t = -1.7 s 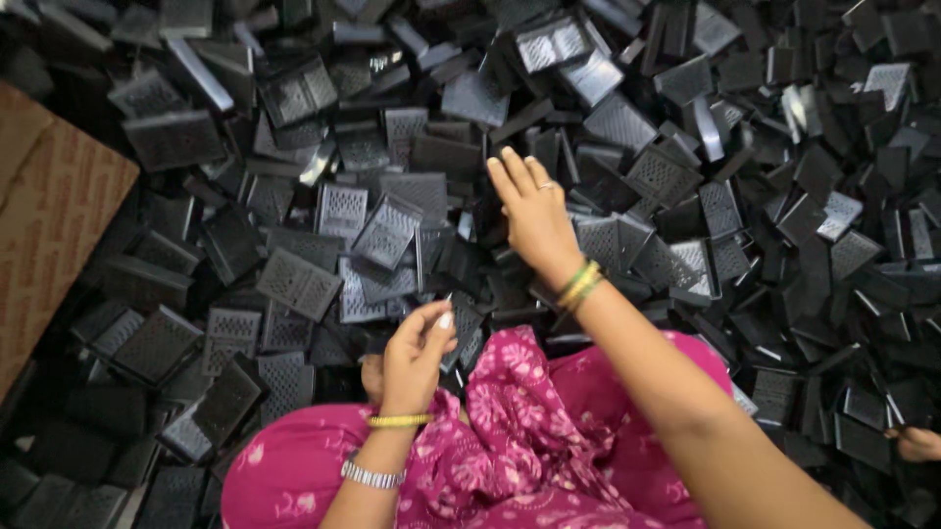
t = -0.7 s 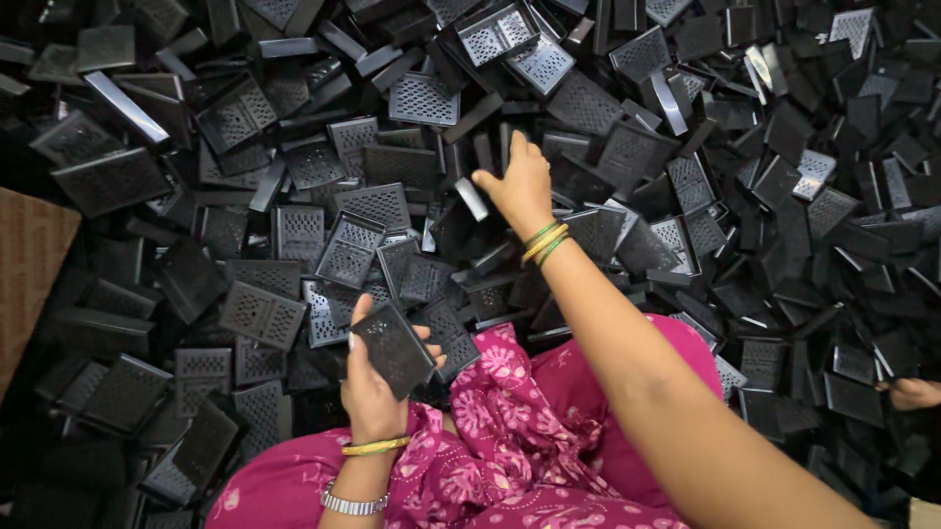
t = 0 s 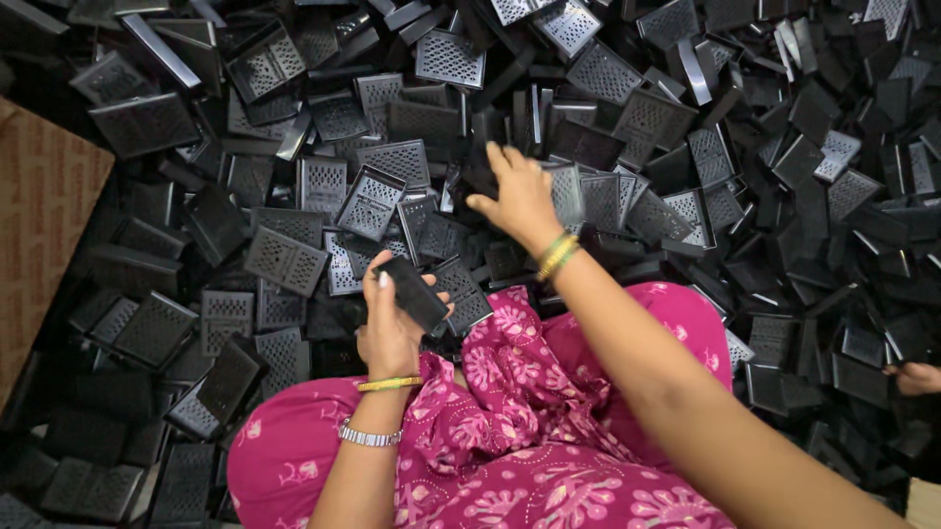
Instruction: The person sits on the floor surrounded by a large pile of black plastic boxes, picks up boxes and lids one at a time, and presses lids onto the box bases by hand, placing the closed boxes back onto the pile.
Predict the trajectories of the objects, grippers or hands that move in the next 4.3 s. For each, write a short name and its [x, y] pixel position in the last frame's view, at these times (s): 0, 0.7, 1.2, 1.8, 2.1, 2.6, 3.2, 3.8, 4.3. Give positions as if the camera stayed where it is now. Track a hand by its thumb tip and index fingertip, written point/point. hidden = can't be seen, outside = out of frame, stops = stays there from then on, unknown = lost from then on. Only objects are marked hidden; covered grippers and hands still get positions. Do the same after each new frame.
black plastic box half: [412, 292] [451, 303] [458, 337] [490, 373] [511, 376] [537, 420] [530, 416] stops
black perforated plastic box half: [484, 170] [480, 307] [482, 328] [497, 362] [513, 369] [536, 417] [529, 413] stops
black plastic box half: hidden hidden hidden hidden hidden hidden [505, 241] [428, 305] [451, 324]
black perforated plastic box half: hidden hidden hidden hidden hidden hidden hidden [466, 172] [482, 256]
left hand: [379, 279]/[390, 256] [441, 304]/[440, 258] [446, 330]/[437, 286] [476, 357]/[458, 310] [499, 370]/[479, 319] [516, 389]/[505, 384] [468, 339]/[455, 313] [412, 310]/[400, 290] [431, 314]/[435, 289]
right hand: [471, 197]/[491, 142] [477, 337]/[484, 293] [499, 361]/[485, 311] [517, 392]/[497, 335] [528, 407]/[506, 351] [533, 379]/[525, 372] [521, 243]/[522, 235] [470, 209]/[471, 163] [506, 297]/[496, 273]

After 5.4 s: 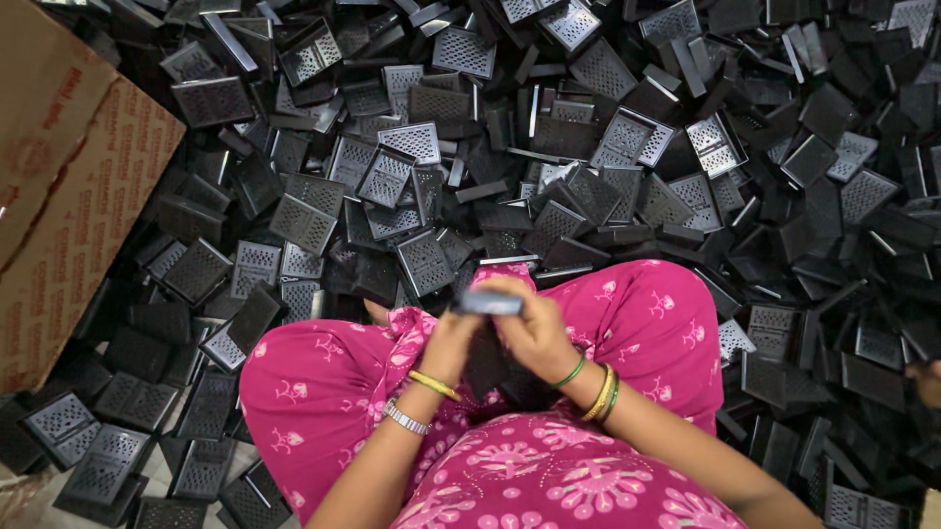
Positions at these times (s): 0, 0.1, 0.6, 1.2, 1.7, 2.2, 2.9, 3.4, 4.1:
black plastic box half: [482, 357] [469, 340] [458, 342] [483, 330] [482, 325] [516, 365] [526, 373] [516, 349] [528, 353]
black perforated plastic box half: [488, 304] [505, 276] [487, 305] [492, 324] [489, 321] [522, 356] [533, 367] [522, 344] [534, 349]
left hand: [474, 309]/[479, 302] [444, 294]/[463, 300] [435, 298]/[453, 305] [472, 319]/[473, 290] [484, 326]/[473, 292] [501, 343]/[507, 323] [521, 365]/[526, 347] [510, 346]/[506, 309] [515, 343]/[514, 307]
right hand: [496, 305]/[480, 277] [521, 294]/[516, 254] [487, 325]/[478, 293] [499, 336]/[484, 300] [499, 346]/[487, 305] [521, 367]/[506, 346] [535, 387]/[528, 354] [527, 368]/[515, 323] [524, 385]/[520, 324]

